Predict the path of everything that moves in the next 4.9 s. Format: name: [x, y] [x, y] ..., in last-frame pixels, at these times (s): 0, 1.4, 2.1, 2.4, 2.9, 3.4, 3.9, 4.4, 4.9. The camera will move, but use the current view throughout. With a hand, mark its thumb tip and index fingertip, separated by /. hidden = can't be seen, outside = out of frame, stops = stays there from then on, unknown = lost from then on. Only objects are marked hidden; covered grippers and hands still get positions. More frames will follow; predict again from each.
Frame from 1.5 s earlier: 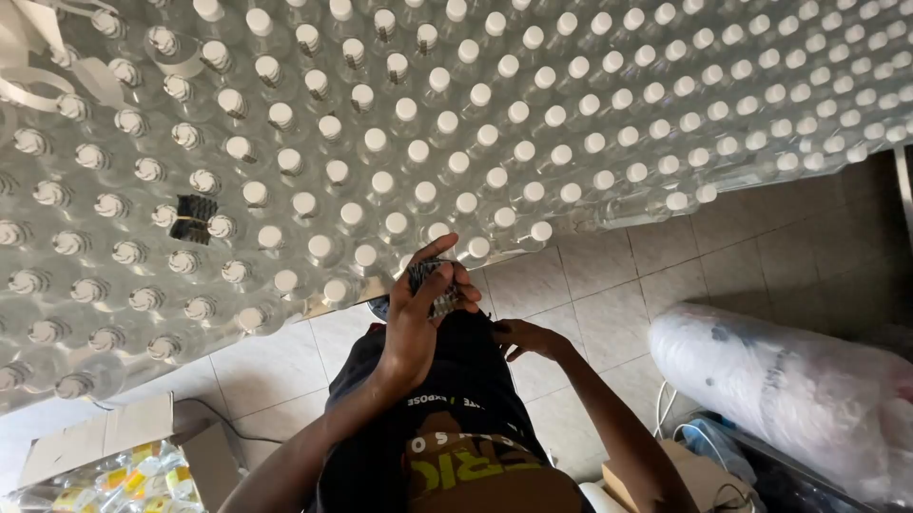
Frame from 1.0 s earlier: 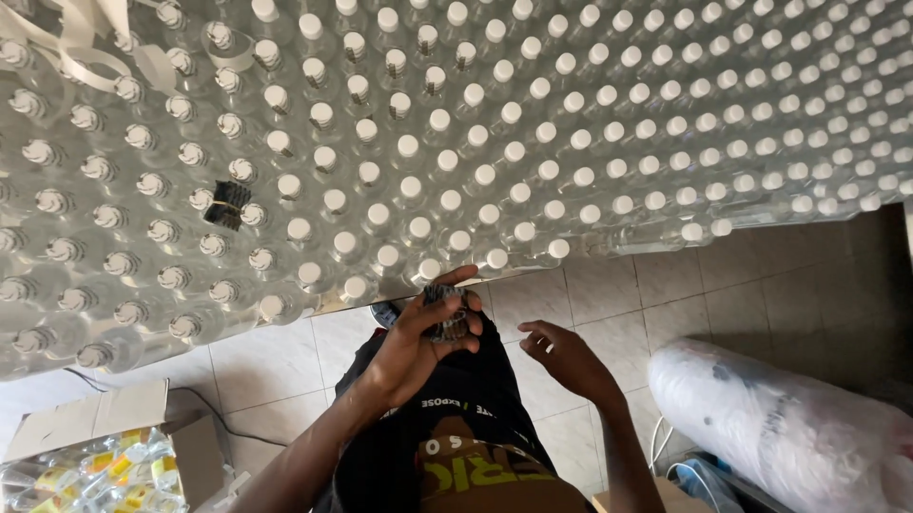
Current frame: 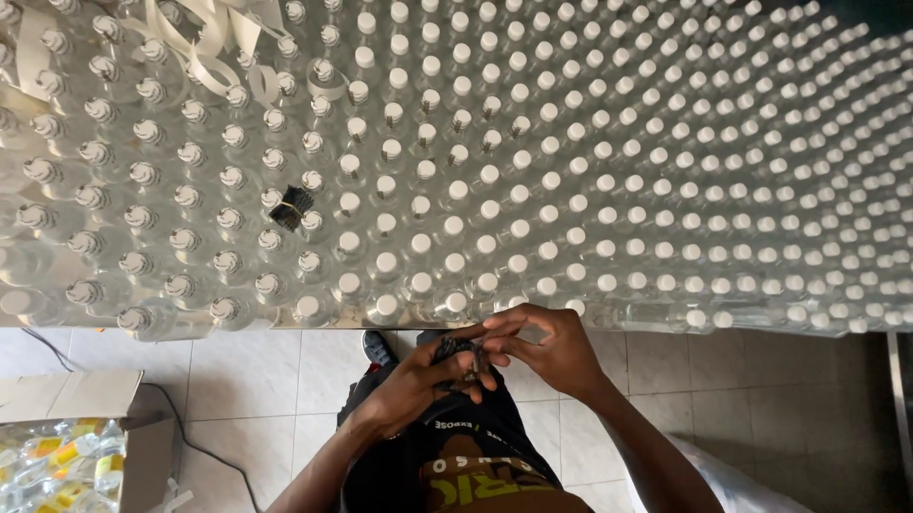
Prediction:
bundle of black patterned shrink seals: [456, 362] [476, 291] [440, 357] [437, 371] [408, 359] [415, 335] [425, 325] [440, 322] [461, 312]
clear printed shrink seal: [482, 339] [501, 176] [492, 174] stops
clear printed shrink seal: hidden hidden hidden [460, 372] [458, 190] [466, 177] [465, 183] [498, 165] [498, 165]
left hand: [471, 356]/[499, 336] [477, 274]/[480, 256] [451, 351]/[470, 334] [450, 373]/[466, 353] [410, 345]/[423, 319] [415, 319]/[426, 293] [424, 306]/[435, 285] [452, 311]/[467, 298] [469, 297]/[488, 284]
right hand: [488, 344]/[487, 325] [497, 185]/[496, 172] [464, 359]/[451, 325] [460, 370]/[456, 347] [456, 185]/[452, 165] [457, 188]/[457, 176] [458, 200]/[452, 181] [459, 318]/[443, 296] [483, 293]/[469, 271]

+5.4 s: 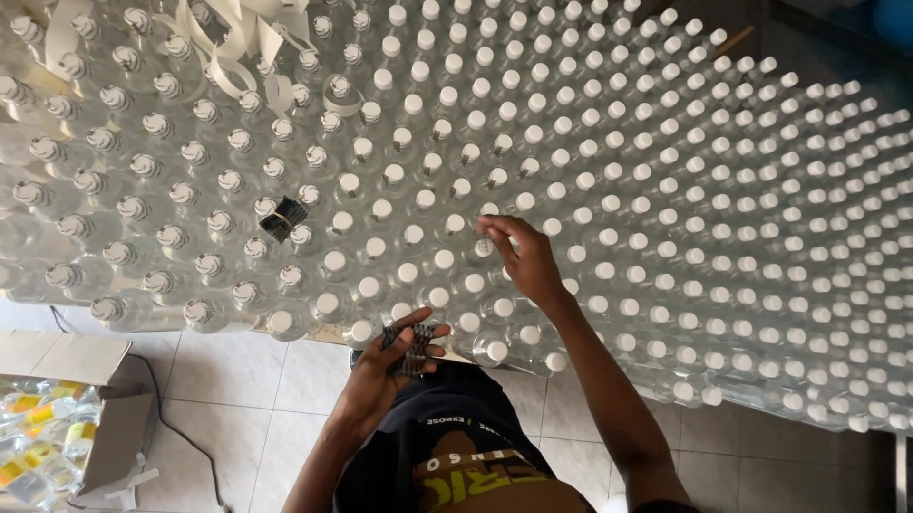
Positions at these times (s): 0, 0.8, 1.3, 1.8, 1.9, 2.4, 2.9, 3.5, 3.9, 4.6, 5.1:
bundle of black patterned shrink seals: [408, 349] [411, 350] [415, 352] [419, 359] [420, 362] [405, 360] [386, 361] [398, 361] [389, 363] [397, 356] [399, 367]
clear printed shrink seal: [485, 232] [485, 246] [484, 248] [481, 253] [481, 253] [481, 253] hidden hidden hidden hidden hidden
clear printed shrink seal: hidden hidden hidden hidden hidden [439, 314] [432, 248] [433, 251] [440, 259] [437, 263] [435, 267]
left hand: [410, 333]/[429, 314] [412, 332]/[431, 313] [418, 335]/[437, 316] [423, 342]/[440, 327] [429, 345]/[446, 339] [409, 343]/[429, 323] [376, 342]/[399, 320] [391, 342]/[412, 322] [382, 344]/[404, 323] [388, 339]/[415, 318] [406, 353]/[427, 341]
right hand: [492, 231]/[481, 220] [484, 259]/[486, 242] [483, 259]/[478, 240] [438, 357]/[433, 321] [434, 361]/[427, 332] [446, 315]/[439, 294] [442, 242]/[430, 231] [436, 244]/[428, 234] [449, 257]/[442, 247] [432, 293]/[425, 271] [415, 350]/[409, 328]

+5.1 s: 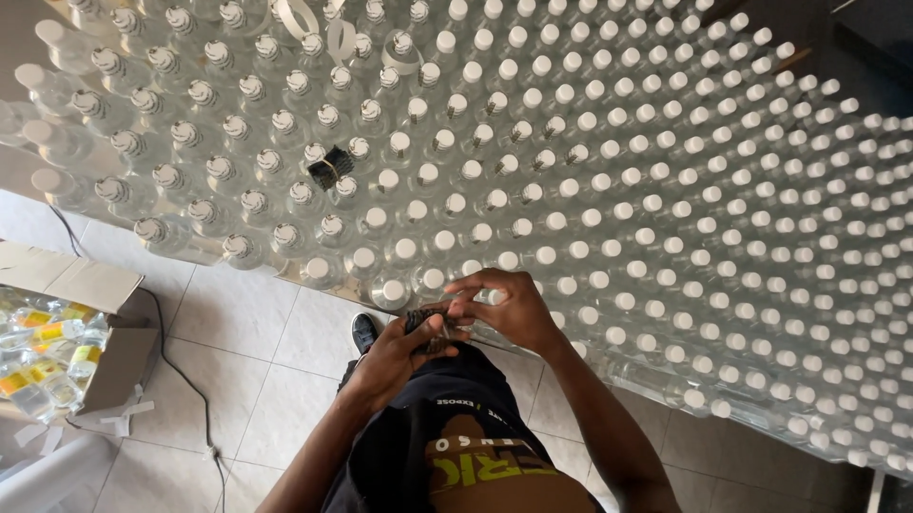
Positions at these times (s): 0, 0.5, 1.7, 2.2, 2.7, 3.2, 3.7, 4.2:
bundle of black patterned shrink seals: [429, 329] [401, 324] [396, 325] [401, 326] [403, 327] [388, 336] [361, 338] [366, 336]
clear printed shrink seal: [452, 304] [432, 234] [446, 240] [445, 243] [439, 246] [439, 246] hidden hidden
clear printed shrink seal: hidden hidden hidden hidden hidden [413, 308] [402, 245] [407, 248]
left hand: [440, 316]/[459, 309] [399, 308]/[421, 291] [393, 309]/[415, 290] [394, 309]/[418, 289] [401, 310]/[424, 298] [392, 318]/[416, 324] [356, 322]/[382, 303] [361, 319]/[388, 301]
right hand: [450, 314]/[446, 292] [438, 230]/[428, 220] [446, 250]/[447, 245] [441, 251]/[443, 227] [428, 309]/[425, 282] [413, 306]/[410, 292] [400, 241]/[391, 232] [403, 263]/[410, 252]

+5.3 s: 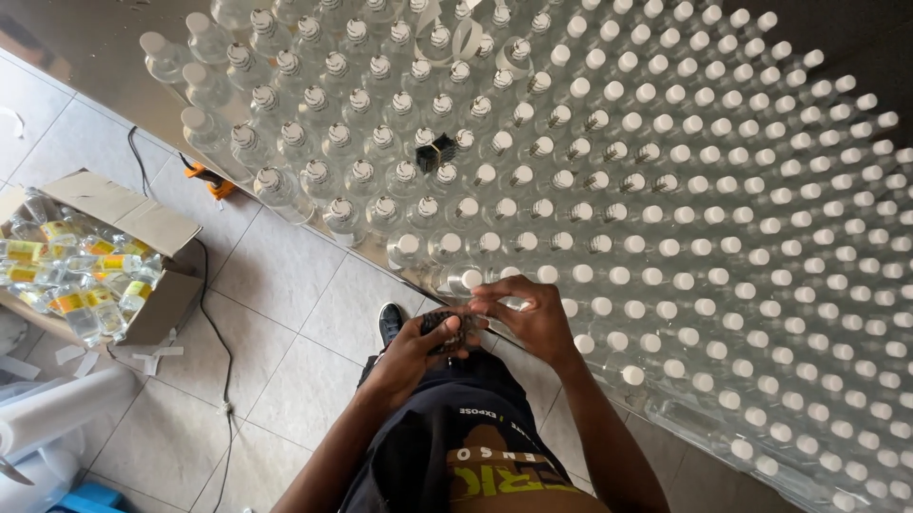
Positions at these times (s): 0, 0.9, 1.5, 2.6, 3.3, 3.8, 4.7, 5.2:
bundle of black patterned shrink seals: [447, 331] [419, 320] [419, 320] [451, 319] [451, 318] [418, 329] [497, 351] [531, 333]
clear printed shrink seal: [474, 309] [461, 278] [471, 278] [471, 279] [471, 279] [471, 279] hidden hidden
clear printed shrink seal: hidden hidden hidden hidden hidden hidden [531, 341] [594, 264]
left hand: [458, 318]/[474, 313] [422, 306]/[442, 295] [419, 305]/[439, 296] [461, 306]/[476, 301] [458, 304]/[473, 297] [426, 316]/[444, 308] [518, 350]/[525, 349] [545, 323]/[551, 312]
right hand: [473, 311]/[473, 289] [467, 286]/[471, 275] [471, 291]/[473, 272] [523, 263]/[522, 249] [513, 278]/[523, 272] [509, 288]/[512, 281] [526, 352]/[534, 336] [590, 260]/[585, 247]

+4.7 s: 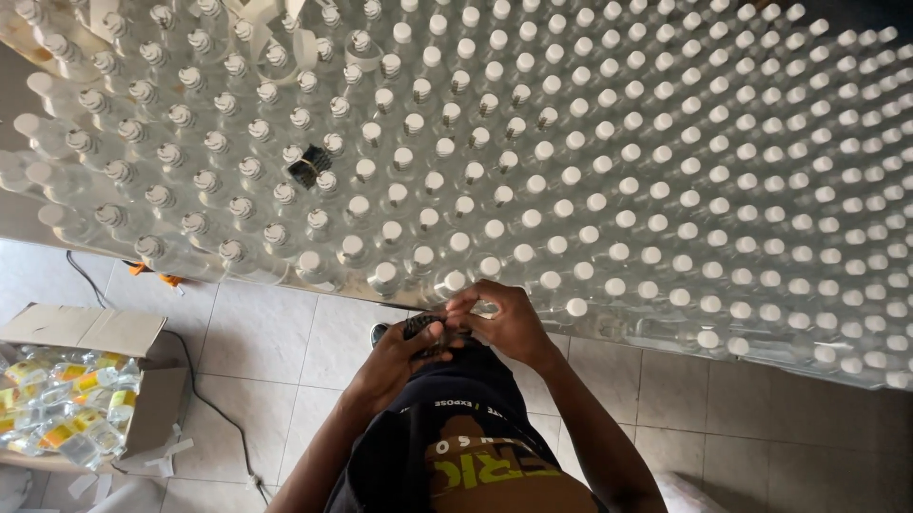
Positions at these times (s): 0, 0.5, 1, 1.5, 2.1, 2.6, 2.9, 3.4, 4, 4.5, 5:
bundle of black patterned shrink seals: [424, 333] [451, 305] [445, 299] [449, 295] [454, 304] [434, 306] [424, 305] [428, 302] [448, 313] [420, 313] [420, 318]
clear printed shrink seal: [447, 312] [492, 219] [502, 222] [497, 230] [501, 228] hidden hidden hidden hidden hidden hidden
clear printed shrink seal: hidden hidden hidden hidden [473, 283] [459, 233] [463, 239] [464, 242] [464, 242] hidden hidden
left hand: [440, 326]/[453, 322] [458, 291]/[468, 279] [447, 285]/[458, 274] [450, 279]/[464, 268] [467, 293]/[478, 291] [439, 288]/[453, 287] [427, 288]/[443, 289] [431, 286]/[448, 287] [459, 305]/[471, 298] [428, 299]/[440, 287] [424, 307]/[438, 293]
right hand: [448, 324]/[450, 306] [487, 216]/[478, 206] [509, 229]/[498, 218] [489, 240]/[484, 215] [475, 298]/[466, 272] [459, 226]/[450, 213] [463, 239]/[453, 233] [462, 251]/[466, 239] [466, 305]/[460, 276] [455, 266]/[452, 253] [457, 295]/[457, 272]

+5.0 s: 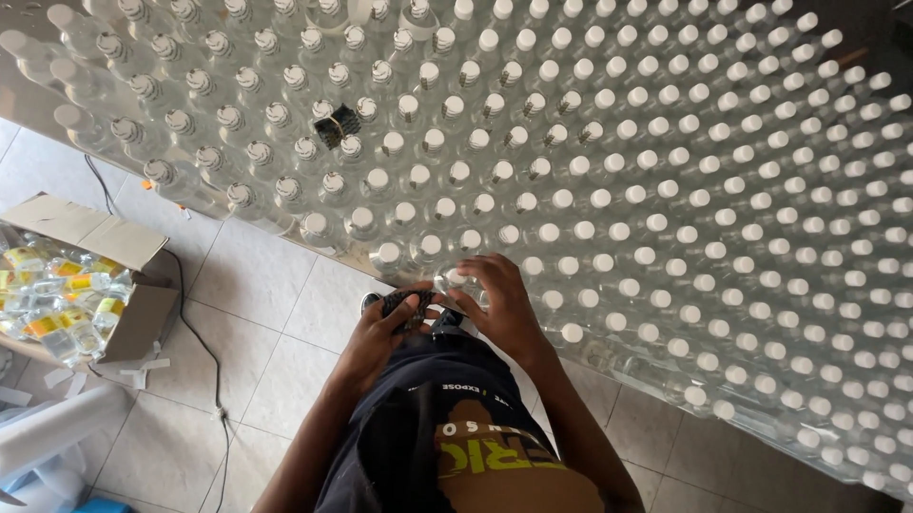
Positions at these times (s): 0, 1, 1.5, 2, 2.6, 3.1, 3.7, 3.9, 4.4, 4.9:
bundle of black patterned shrink seals: [408, 306] [434, 326] [452, 328] [434, 322] [446, 318] [464, 325] [466, 321] [460, 316] [475, 317] [500, 332]
clear printed shrink seal: hidden hidden [489, 304] [497, 269] [496, 271] [498, 272] [498, 272] [498, 272] [498, 272] hidden
clear printed shrink seal: hidden hidden hidden hidden hidden hidden [533, 247] [533, 254] [538, 263] [540, 264]
left hand: [415, 297]/[432, 285] [441, 323]/[455, 315] [466, 320]/[482, 314] [444, 309]/[461, 300] [455, 308]/[472, 300] [480, 332]/[489, 328] [482, 312]/[495, 307] [474, 306]/[489, 300] [488, 306]/[502, 299] [512, 320]/[522, 313]
right hand: [451, 292]/[457, 269] [446, 330]/[446, 299] [493, 306]/[491, 285] [499, 273]/[495, 263] [489, 282]/[497, 255] [481, 335]/[485, 314] [538, 248]/[538, 231] [540, 260]/[534, 245] [535, 273]/[540, 271] [551, 269]/[537, 257]

